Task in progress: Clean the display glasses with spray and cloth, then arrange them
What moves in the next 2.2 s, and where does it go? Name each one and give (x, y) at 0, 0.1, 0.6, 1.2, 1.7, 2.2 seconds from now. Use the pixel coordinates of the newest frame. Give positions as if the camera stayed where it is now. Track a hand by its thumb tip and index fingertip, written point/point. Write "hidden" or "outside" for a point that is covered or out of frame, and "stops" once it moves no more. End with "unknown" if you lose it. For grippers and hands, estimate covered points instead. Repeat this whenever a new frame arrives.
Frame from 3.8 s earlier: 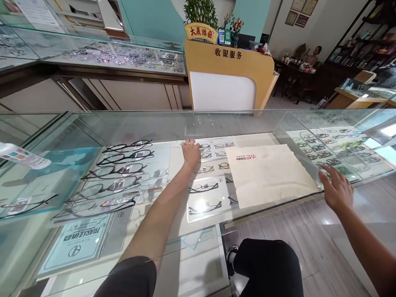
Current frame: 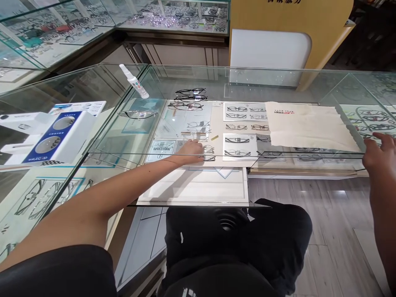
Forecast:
dark-framed glasses: (186, 106) (186, 106) (186, 106) (186, 106) (193, 105) (197, 119)
black-framed glasses: (190, 98) (190, 98) (190, 98) (190, 98) (195, 97) (201, 107)
left hand: (204, 158)/(200, 157) (204, 156)/(201, 152) (207, 155)/(204, 148) (197, 133)/(191, 137) (188, 107)/(186, 106) (197, 120)/(188, 119)

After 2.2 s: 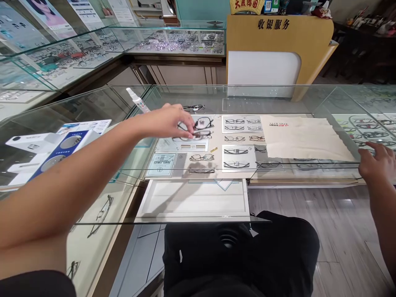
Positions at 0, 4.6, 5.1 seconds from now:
left hand: (196, 136)/(188, 135) (200, 169)/(200, 168) (200, 168)/(197, 171)

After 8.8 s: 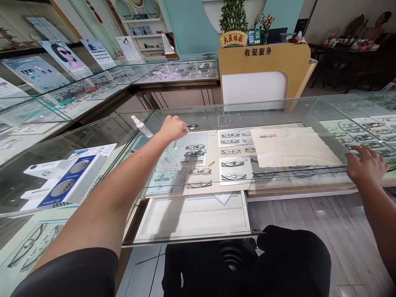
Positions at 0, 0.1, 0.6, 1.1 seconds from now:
black-framed glasses: (190, 127) (190, 127) (204, 203) (195, 160)
left hand: (190, 131)/(186, 135) (188, 132)/(186, 134) (195, 226)/(205, 209) (201, 172)/(199, 162)

